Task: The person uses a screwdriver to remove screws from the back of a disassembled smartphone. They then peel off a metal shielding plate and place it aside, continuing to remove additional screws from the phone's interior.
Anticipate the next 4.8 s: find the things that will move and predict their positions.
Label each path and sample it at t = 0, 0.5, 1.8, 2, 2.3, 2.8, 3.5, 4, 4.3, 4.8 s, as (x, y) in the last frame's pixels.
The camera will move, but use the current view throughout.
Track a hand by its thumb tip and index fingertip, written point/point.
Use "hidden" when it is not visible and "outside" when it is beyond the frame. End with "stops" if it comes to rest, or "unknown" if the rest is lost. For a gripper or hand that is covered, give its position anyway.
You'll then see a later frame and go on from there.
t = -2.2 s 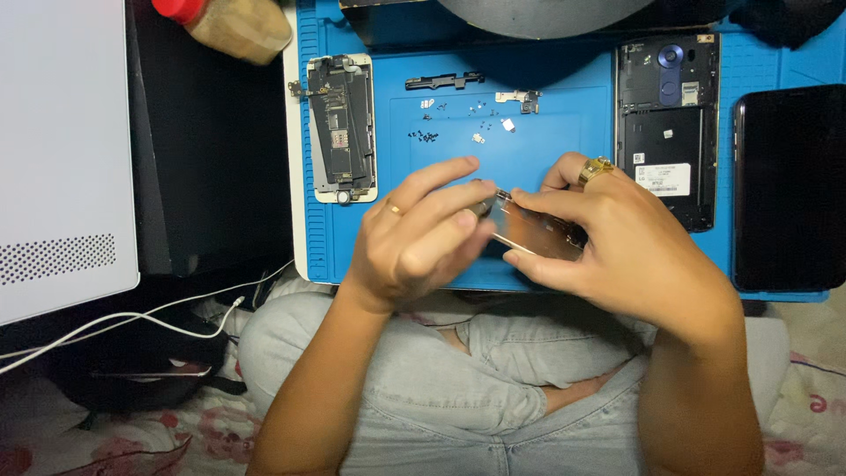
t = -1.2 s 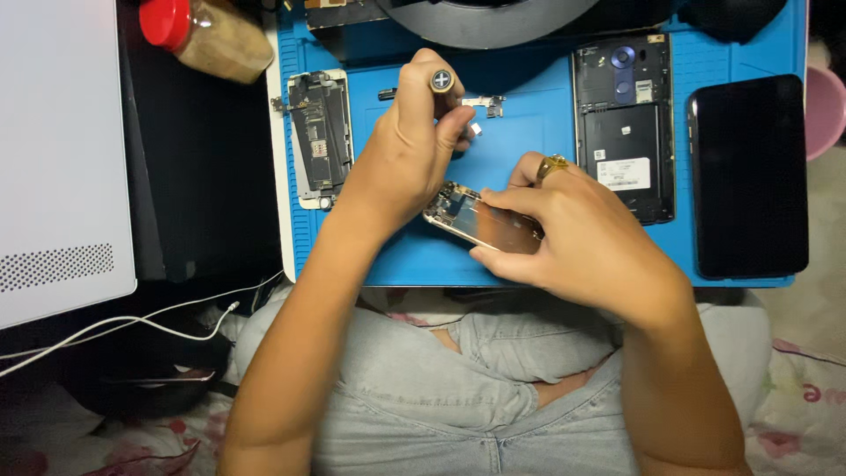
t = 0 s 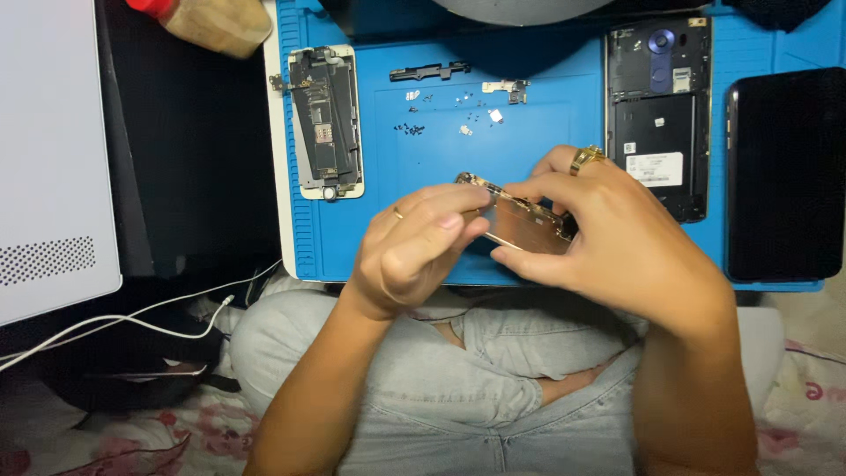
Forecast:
gold precision screwdriver: (473, 213) (475, 210) (478, 233) hidden hidden hidden (479, 229) (397, 164) (444, 101) (472, 81)
gold phone back housing: (525, 223) (525, 222) (527, 224) (533, 227) (530, 227) (529, 225) (529, 224) (508, 232) (510, 237) (516, 236)
left hand: (481, 226)/(451, 227) (487, 219)/(458, 219) (480, 244)/(484, 219) (494, 247)/(489, 250) (497, 243)/(485, 247) (495, 244)/(477, 246) (497, 234)/(467, 243) (398, 164)/(386, 154) (449, 95)/(443, 74) (484, 84)/(471, 53)
right hand: (496, 255)/(494, 215) (496, 255)/(496, 213) (495, 248)/(498, 218) (500, 244)/(507, 222) (497, 244)/(503, 226) (490, 253)/(494, 206) (496, 250)/(497, 215) (492, 278)/(503, 201) (493, 280)/(490, 188) (490, 275)/(485, 193)

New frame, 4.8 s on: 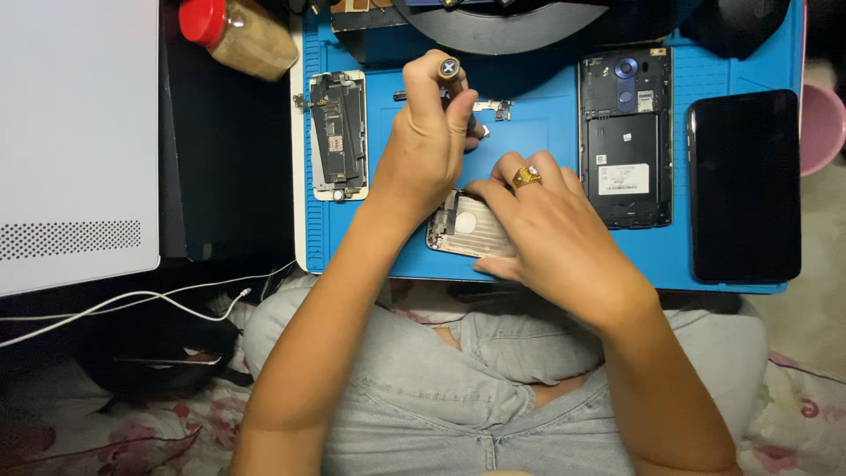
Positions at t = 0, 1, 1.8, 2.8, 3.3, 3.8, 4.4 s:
gold precision screwdriver: (459, 98) (407, 168) (400, 163) (377, 141) (390, 182) (294, 130) (296, 133)
gold phone back housing: (496, 230) (466, 221) (466, 221) (466, 221) (466, 221) (466, 221) (482, 220)
black flex cable: (451, 216) (452, 214) (452, 214) (451, 201) (433, 223) (334, 155) (334, 149)
left hand: (469, 100)/(458, 74) (414, 172)/(407, 150) (408, 165)/(401, 144) (374, 159)/(394, 153) (437, 208)/(399, 203) (327, 137)/(303, 136) (315, 130)/(300, 137)
right hand: (479, 271)/(473, 196) (467, 227)/(470, 185) (466, 227)/(469, 186) (459, 205)/(474, 212) (426, 233)/(448, 223) (456, 215)/(461, 187) (464, 256)/(469, 186)

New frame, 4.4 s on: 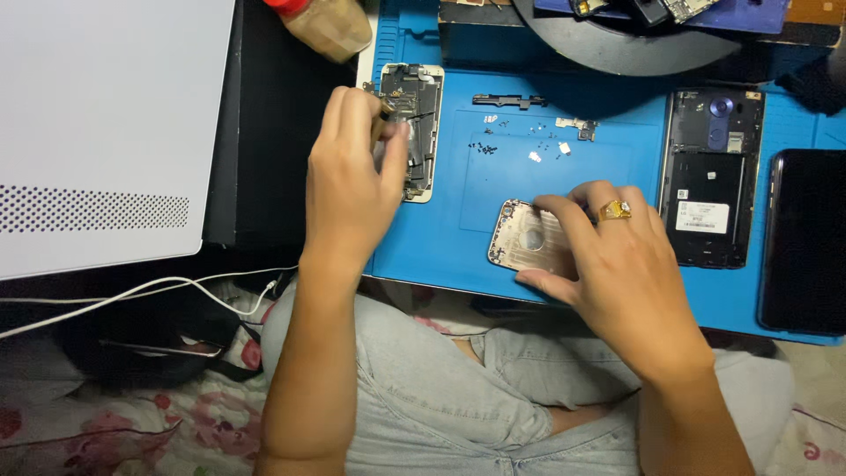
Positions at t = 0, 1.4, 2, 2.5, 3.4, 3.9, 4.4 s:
gold precision screwdriver: (379, 126) (497, 200) (453, 180) (467, 167) (492, 183) (507, 193) (506, 185)
small grey metal plate: hidden (496, 247) (498, 226) stops
left hand: (399, 126)/(384, 130) (512, 209)/(508, 210) (468, 177)/(477, 194) (497, 184)/(459, 111) (510, 205)/(527, 175) (519, 202)/(528, 161) (505, 195)/(523, 153)
right hand: (523, 275)/(542, 204) (546, 259)/(577, 173) (533, 277)/(546, 201) (512, 285)/(520, 208) stops

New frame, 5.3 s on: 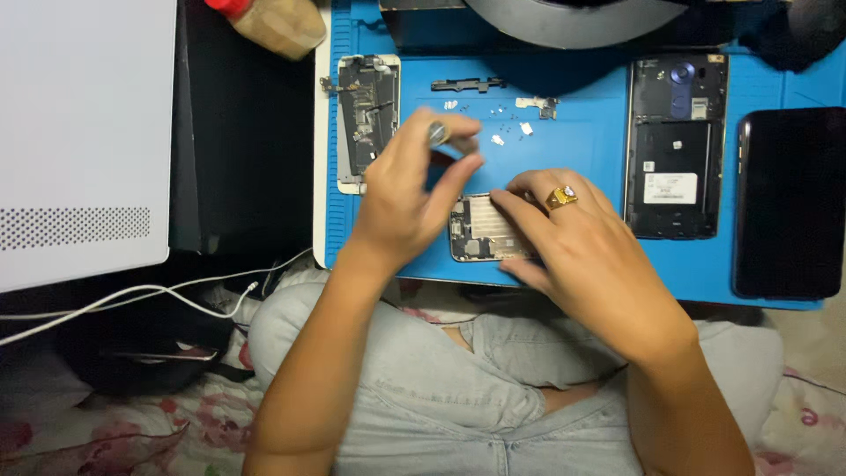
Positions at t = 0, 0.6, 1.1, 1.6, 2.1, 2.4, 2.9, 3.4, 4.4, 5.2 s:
gold precision screwdriver: (452, 139) (587, 90) (419, 157) (448, 174) (455, 180) hidden hidden hidden (437, 178) (563, 92)
gold phone back housing: (514, 225) (514, 225) (521, 216) (522, 211) stops
small grey metal plate: (467, 212) (470, 205) (474, 198) (475, 193) (475, 193) hidden hidden hidden (474, 202) hidden
left hand: (475, 157)/(474, 130) (581, 114)/(586, 94) (455, 172)/(443, 129) (468, 197)/(436, 148) (472, 200)/(446, 152) (479, 205)/(484, 179) (473, 202)/(477, 174) (472, 197)/(472, 168) (457, 194)/(407, 131) (561, 122)/(561, 96)
right hand: (502, 264)/(494, 198) (519, 262)/(516, 227) (520, 252)/(520, 212) (520, 246)/(524, 211) (520, 246)/(525, 213) (521, 246)/(523, 211) (520, 245)/(523, 212) (518, 245)/(521, 213) (521, 252)/(513, 210) (470, 209)/(493, 224)

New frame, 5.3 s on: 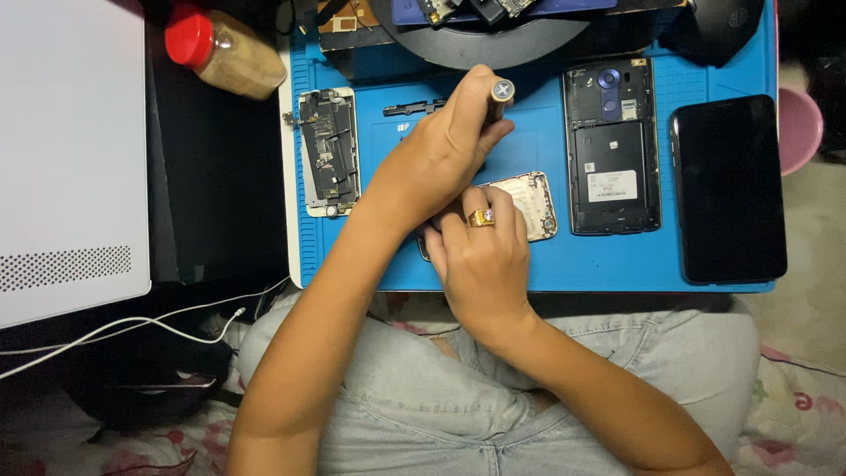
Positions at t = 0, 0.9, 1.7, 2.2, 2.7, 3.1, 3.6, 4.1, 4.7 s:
gold precision screwdriver: (498, 103) (326, 185) (374, 186) (406, 194) (409, 191) hidden hidden hidden hidden
left hand: (504, 131)/(498, 100) (338, 185)/(324, 176) (398, 204)/(385, 174) (429, 214)/(400, 164) (429, 212)/(400, 160) (432, 226)/(439, 200) (425, 218)/(417, 187) (418, 214)/(425, 186) (434, 221)/(428, 184)
right hand: (432, 224)/(455, 231) (531, 144)/(534, 153) (494, 177)/(511, 154) (455, 262)/(454, 206) (453, 260)/(457, 210) (461, 243)/(454, 208) (462, 247)/(466, 249) (476, 254)/(460, 257) (476, 251)/(462, 257)

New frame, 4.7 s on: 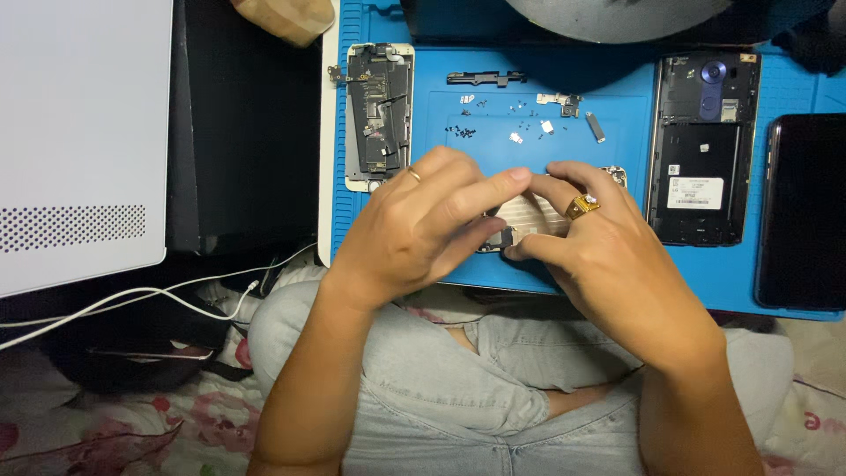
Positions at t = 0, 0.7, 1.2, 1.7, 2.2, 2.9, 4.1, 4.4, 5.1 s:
gold precision screwdriver: hidden (506, 136) (603, 96) (467, 172) (481, 200) hidden hidden hidden hidden
left hand: (502, 214)/(518, 174) (526, 154)/(522, 135) (602, 123)/(609, 94) (491, 189)/(477, 163) (497, 219)/(480, 175) (509, 233)/(534, 223) (508, 224)/(525, 207) (506, 219)/(525, 205) (522, 229)/(521, 212)
right hand: (535, 250)/(518, 255) (560, 267)/(533, 262) (553, 280)/(515, 255) (561, 286)/(507, 258) (558, 282)/(507, 263) (553, 286)/(514, 264) (553, 287)/(511, 266) (554, 286)/(509, 264) (564, 284)/(513, 262)

